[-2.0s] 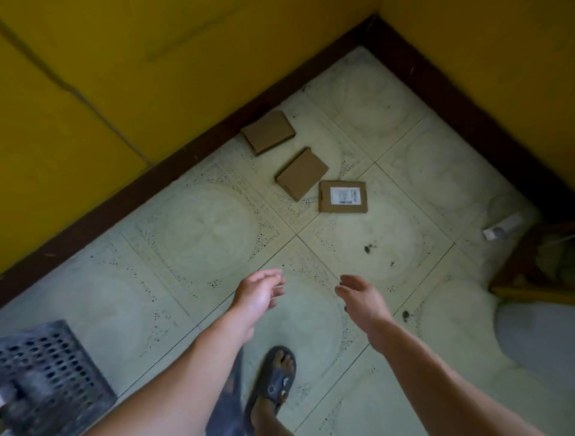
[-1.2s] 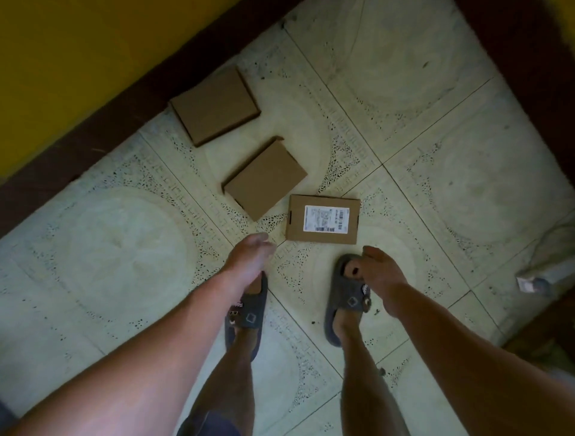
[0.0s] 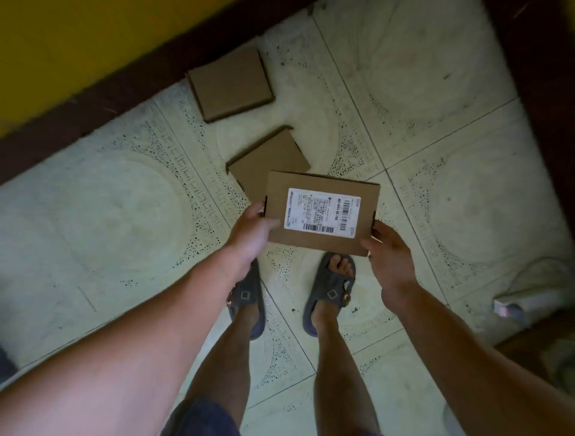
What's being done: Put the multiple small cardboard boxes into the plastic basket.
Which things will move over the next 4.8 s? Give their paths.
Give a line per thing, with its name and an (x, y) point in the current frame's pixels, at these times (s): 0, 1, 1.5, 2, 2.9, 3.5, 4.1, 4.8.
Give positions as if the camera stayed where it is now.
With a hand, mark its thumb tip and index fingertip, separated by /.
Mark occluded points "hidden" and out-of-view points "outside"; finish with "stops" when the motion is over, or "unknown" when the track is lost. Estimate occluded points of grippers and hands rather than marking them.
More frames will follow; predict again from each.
small cardboard box with white label: (321, 213) outside outside outside outside outside outside outside
left hand: (280, 220)/(282, 203) outside outside outside outside outside outside outside
right hand: (361, 230)/(360, 220) outside outside outside outside outside outside outside

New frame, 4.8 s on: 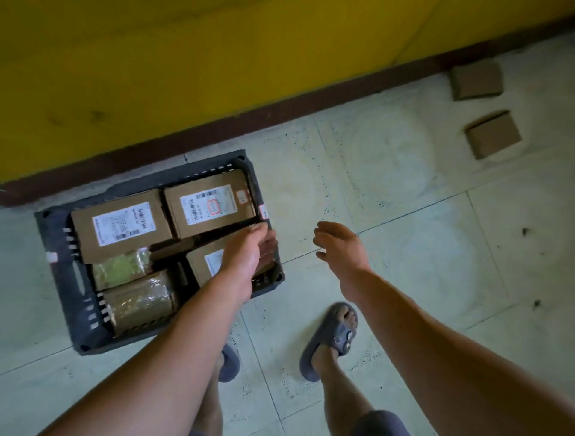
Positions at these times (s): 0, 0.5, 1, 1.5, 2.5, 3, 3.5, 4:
small cardboard box with white label and red-edged sticker: (492, 135) (492, 135) (492, 135) (492, 135) (489, 137) (479, 144) (538, 112) outside
left hand: (268, 225)/(274, 225) (515, 217)/(513, 215) outside outside (512, 128)/(496, 135) (508, 131)/(481, 138) outside/(554, 96) outside
right hand: (318, 238)/(315, 224) outside/(570, 236) outside outside (545, 121)/(537, 120) (530, 125)/(523, 124) outside outside

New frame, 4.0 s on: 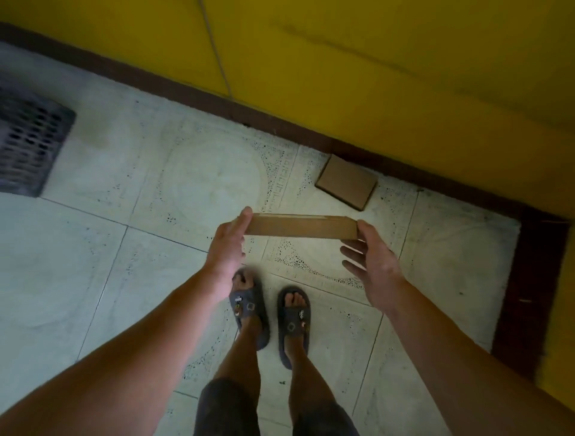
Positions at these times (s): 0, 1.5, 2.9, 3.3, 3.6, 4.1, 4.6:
small cardboard box with white label and red-edged sticker: (301, 227) outside outside outside outside outside outside
left hand: (247, 206)/(246, 217) outside outside outside outside outside outside
right hand: (356, 223)/(347, 231) outside outside outside outside outside outside

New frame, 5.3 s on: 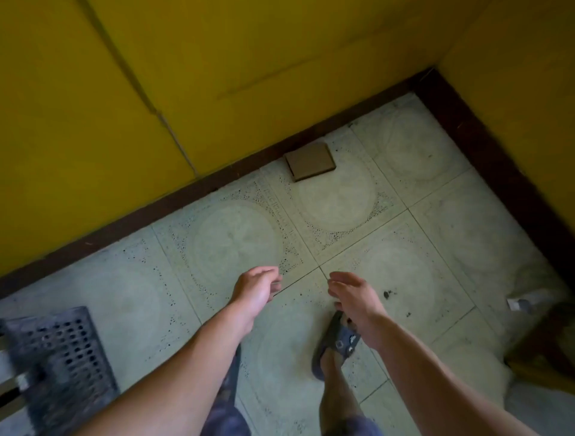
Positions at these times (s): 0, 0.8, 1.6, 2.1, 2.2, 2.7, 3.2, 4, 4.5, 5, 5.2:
small cardboard box with white label: (310, 161) (310, 161) (312, 162) (336, 154) (339, 147) (339, 139) (294, 206) outside outside outside outside
left hand: (275, 271)/(280, 268) (337, 166)/(336, 171) (304, 171)/(293, 174) (309, 146)/(310, 164) (307, 140)/(315, 159) (303, 140)/(301, 161) (288, 247)/(279, 234) outside outside outside outside
right hand: (329, 286)/(324, 274) (377, 164)/(371, 162) (334, 164)/(333, 165) (369, 136)/(361, 152) (377, 124)/(366, 143) (376, 103)/(369, 123) (321, 173)/(310, 166) outside outside outside outside

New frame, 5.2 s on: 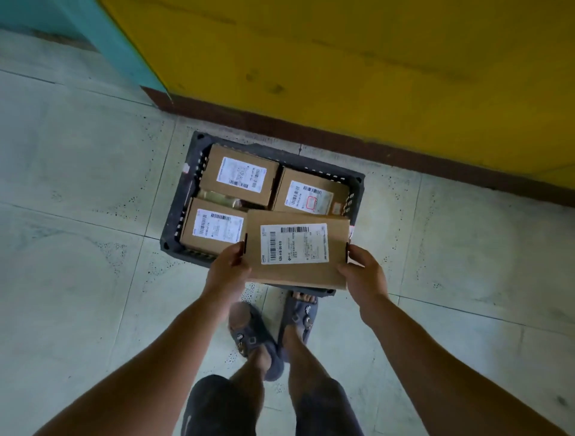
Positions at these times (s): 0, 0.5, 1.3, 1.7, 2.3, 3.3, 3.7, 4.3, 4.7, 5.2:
left hand: (248, 262)/(258, 248) (264, 247)/(272, 239) (272, 241)/(275, 217) (287, 224)/(292, 204) (301, 213)/(311, 190) (227, 220)/(223, 209) (222, 216)/(221, 208) (233, 193)/(251, 174) (234, 194)/(253, 176) (248, 215)/(251, 199)
right hand: (343, 259)/(343, 241) (323, 251)/(320, 245) (314, 249)/(314, 229) (310, 248)/(311, 225) (307, 251)/(308, 226) (248, 226)/(251, 211) (257, 229)/(257, 212) (290, 217)/(295, 191) (294, 211)/(289, 187) (278, 223)/(281, 203)

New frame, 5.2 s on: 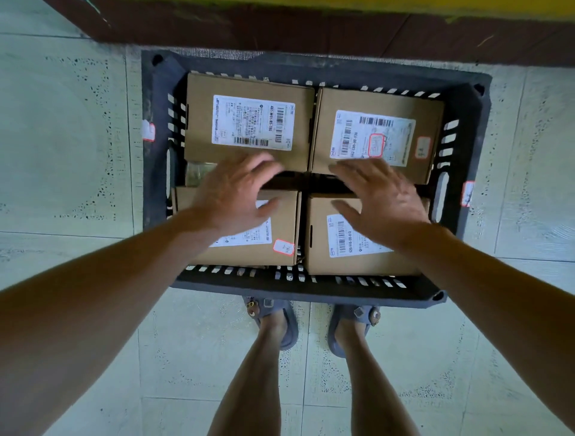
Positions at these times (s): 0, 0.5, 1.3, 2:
left hand: (279, 196)/(278, 164) (283, 218)/(280, 194) (285, 231)/(268, 197) (297, 211)/(278, 183)
right hand: (336, 199)/(335, 162) (325, 222)/(336, 196) (331, 225)/(354, 195) (338, 199)/(349, 176)

